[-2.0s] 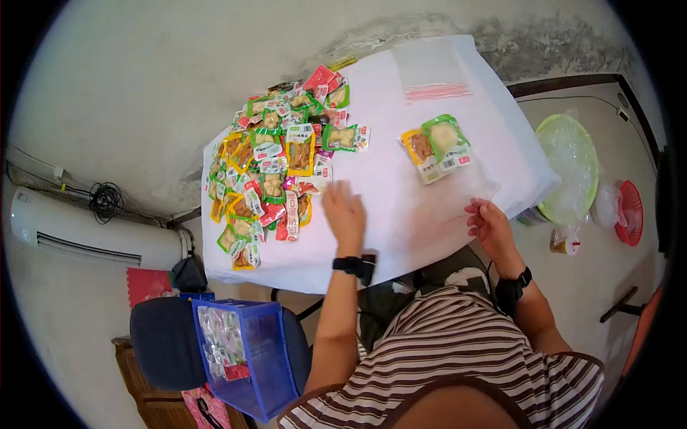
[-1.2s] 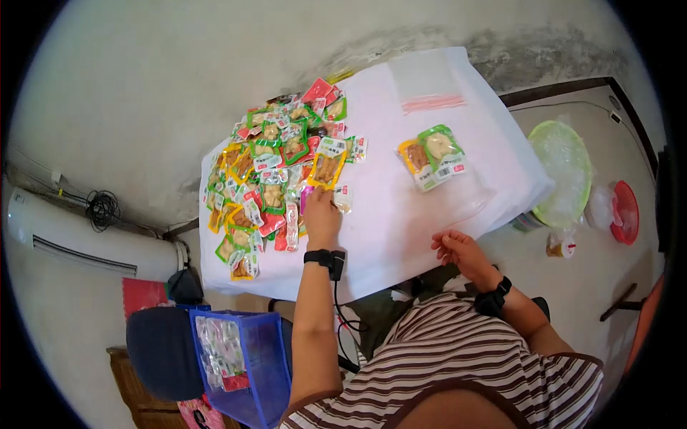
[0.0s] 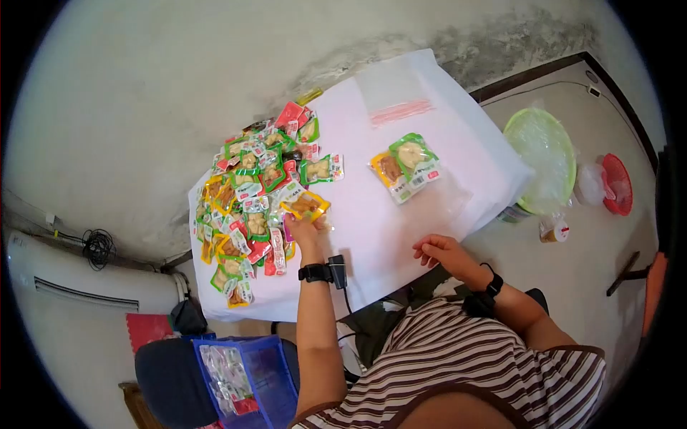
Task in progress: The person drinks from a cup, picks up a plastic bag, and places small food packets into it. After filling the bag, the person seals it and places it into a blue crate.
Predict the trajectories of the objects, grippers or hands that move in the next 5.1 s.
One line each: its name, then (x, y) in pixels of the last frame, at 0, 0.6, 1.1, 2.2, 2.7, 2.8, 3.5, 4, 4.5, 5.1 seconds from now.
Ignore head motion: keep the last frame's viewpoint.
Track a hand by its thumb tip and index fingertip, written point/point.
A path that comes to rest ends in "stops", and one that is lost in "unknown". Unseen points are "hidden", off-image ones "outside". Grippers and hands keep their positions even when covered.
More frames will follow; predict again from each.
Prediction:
clear packet of dark meat: (292, 156) (292, 156) hidden (309, 168) (434, 182) (471, 186) (425, 208) (406, 179) (405, 175) (397, 172)
yellow snack packet: (303, 202) (334, 208) stops
green snack packet: (321, 169) (322, 167) (334, 175) (335, 180) stops
left hand: (306, 206)/(297, 201) (350, 177)/(328, 161) (338, 177)/(328, 171) (288, 181)/(291, 174) (395, 238)/(391, 228) (421, 235)/(408, 214) (426, 216)/(431, 206) (428, 218)/(433, 208) (429, 233)/(427, 210) (383, 211)/(387, 205)
right hand: (423, 245)/(414, 247) (414, 252)/(406, 255) (419, 252)/(412, 254) (412, 245)/(402, 245) (438, 202)/(432, 194) (476, 201)/(471, 192) (440, 206)/(440, 204) (422, 189)/(419, 183) (450, 223)/(450, 208) (461, 179)/(458, 176)

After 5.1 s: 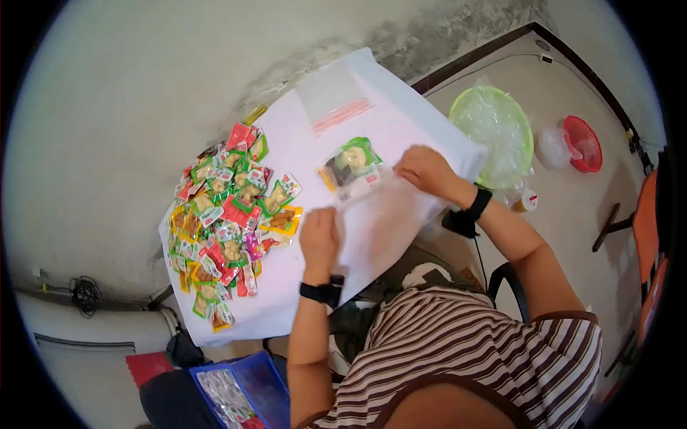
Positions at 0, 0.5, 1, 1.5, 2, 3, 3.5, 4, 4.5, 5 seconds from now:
clear zip bag with snack packets: (356, 180) (335, 200) (337, 201) (337, 202) (338, 203) (352, 201) (340, 191) (360, 198) stops
clear packet of dark meat: (340, 175) hidden hidden hidden hidden hidden hidden (348, 200) (347, 198) (347, 192)
left hand: (331, 215)/(333, 210) (271, 195)/(269, 195) (275, 206)/(274, 205) (271, 203)/(273, 202) (271, 203)/(271, 204) (344, 165)/(340, 164) (281, 177)/(279, 175) (338, 243)/(339, 239) (337, 218)/(331, 210) (365, 219)/(366, 202)
right hand: (401, 171)/(398, 168) (350, 146)/(349, 144) (357, 147)/(354, 146) (360, 148)/(357, 149) (361, 151)/(361, 153) (358, 156)/(361, 155) (360, 133)/(363, 132) (407, 207)/(407, 209) (392, 189)/(393, 193) (394, 187)/(393, 185)

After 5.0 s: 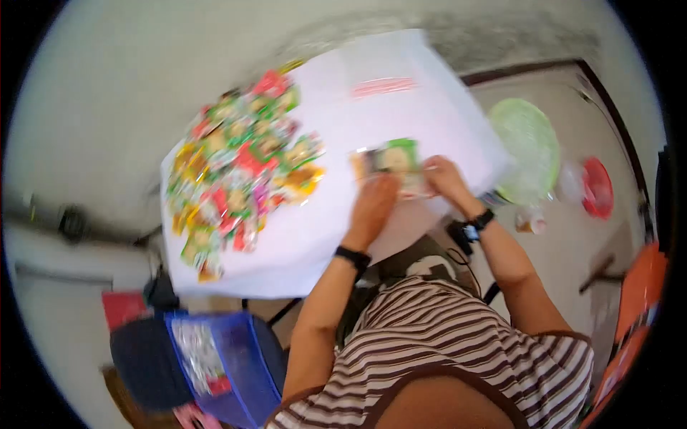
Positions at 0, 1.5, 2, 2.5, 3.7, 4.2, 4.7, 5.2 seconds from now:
clear zip bag with snack packets: (393, 168) (219, 379) (225, 370) hidden hidden hidden hidden hidden
clear zip bag: hidden hidden hidden hidden (370, 59) (346, 131) (347, 109) (369, 133)
left hand: (391, 194)/(396, 177) (210, 385)/(209, 386) (215, 375)/(209, 372) (194, 377)/(190, 378) (337, 167)/(336, 158) (348, 138)/(346, 138) (338, 127)/(342, 119) (383, 180)/(387, 170)
right hand: (425, 170)/(424, 167) (238, 307)/(235, 305) (282, 276)/(281, 273) (363, 150)/(364, 145) (381, 78)/(381, 78) (363, 136)/(362, 141) (385, 148)/(396, 127) (395, 156)/(394, 151)

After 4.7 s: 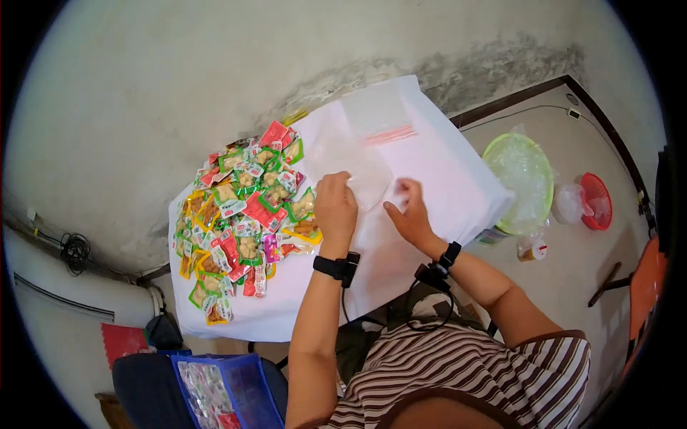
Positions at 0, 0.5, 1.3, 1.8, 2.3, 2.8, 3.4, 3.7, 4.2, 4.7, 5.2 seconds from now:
clear zip bag: (352, 166) (371, 186) (375, 190) (377, 191) (379, 187) (382, 186) (390, 181) (384, 184) (381, 184) (378, 182) (381, 195)
purple and white snack packet: (281, 248) (281, 248) (275, 247) (298, 259) (371, 234) (384, 222) (397, 216) (394, 214) (394, 188) (389, 169) (391, 173)
left hand: (344, 183)/(347, 176) (386, 229)/(390, 220) (300, 249)/(295, 236) (284, 278)/(285, 265) (359, 249)/(364, 237) (380, 235)/(384, 220) (378, 239)/(378, 222) (378, 241)/(376, 226) (377, 238)/(376, 222) (377, 238)/(375, 224) (376, 241)/(373, 228)
right hand: (387, 200)/(397, 179) (397, 206)/(396, 201) (404, 208)/(400, 200) (403, 212)/(400, 205) (401, 213)/(402, 209) (402, 212)/(403, 208) (414, 222)/(415, 214) (408, 239)/(408, 233) (404, 207)/(406, 193) (399, 185)/(401, 180) (402, 201)/(402, 196)

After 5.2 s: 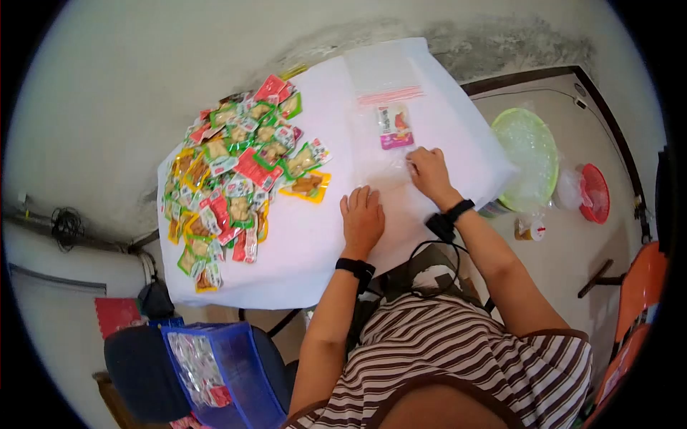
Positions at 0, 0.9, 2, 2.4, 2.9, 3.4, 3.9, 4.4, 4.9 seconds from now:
clear zip bag: (384, 148) (384, 148) (384, 148) (384, 148) (384, 148) (388, 160) (396, 160) stops
yellow snack packet: (306, 186) (306, 186) (306, 186) (306, 186) (306, 186) (306, 186) (306, 186) (306, 186) (323, 199)
green snack packet: (306, 159) (309, 154) (338, 166) (338, 170) (419, 162) (424, 220) (390, 171) (368, 145) (362, 145)
left hand: (379, 204)/(376, 190) (301, 175)/(300, 156) (322, 176)/(321, 156) (323, 181)/(322, 163) (379, 207)/(370, 185) (378, 194)/(377, 193) (393, 198)/(399, 186) (388, 196)/(390, 185) (361, 211)/(348, 190)
right hand: (408, 162)/(409, 157) (415, 183)/(416, 179) (366, 167)/(375, 141) (347, 167)/(355, 155) (444, 157)/(442, 166) (444, 214)/(440, 217) (411, 177)/(405, 180) (375, 168)/(377, 169) (410, 179)/(400, 172)

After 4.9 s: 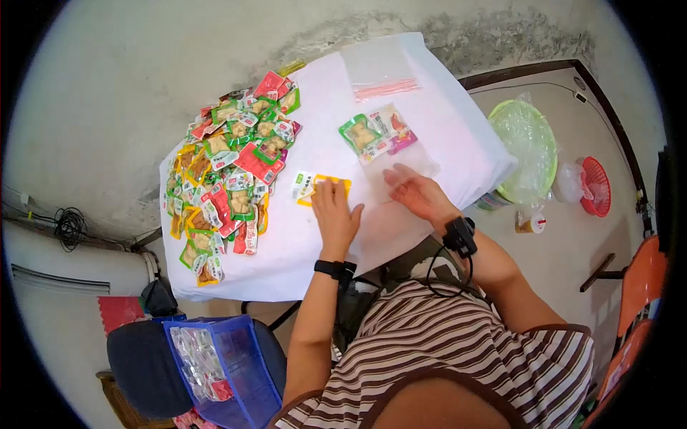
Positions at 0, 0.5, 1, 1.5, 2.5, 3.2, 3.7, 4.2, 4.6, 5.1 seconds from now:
yellow snack packet: (321, 190) (335, 198) (445, 209) (400, 161) (380, 131) stops
red snack packet: (259, 163) (259, 163) (259, 163) (259, 163) (259, 163) (258, 159) (281, 182) (292, 188) stops
green snack packet: (275, 144) (275, 144) (275, 144) (275, 144) (275, 144) (275, 144) (275, 144) (286, 129) (306, 142) (300, 145)
left hand: (358, 202)/(345, 181) (308, 199)/(309, 189) (394, 189)/(391, 172) (393, 177)/(394, 175) (385, 186)/(384, 178) (273, 171)/(265, 161) (289, 200)/(285, 195) (295, 152)/(282, 128) (299, 152)/(300, 135) (246, 179)/(231, 166)
right hand: (406, 170)/(396, 163) (395, 206)/(388, 188) (455, 207)/(448, 198) (409, 166)/(402, 162) (405, 145)/(393, 139) (422, 172)/(407, 166) (422, 180)/(408, 176) (424, 186)/(408, 183) (416, 187)/(401, 185) (415, 190)/(401, 190)

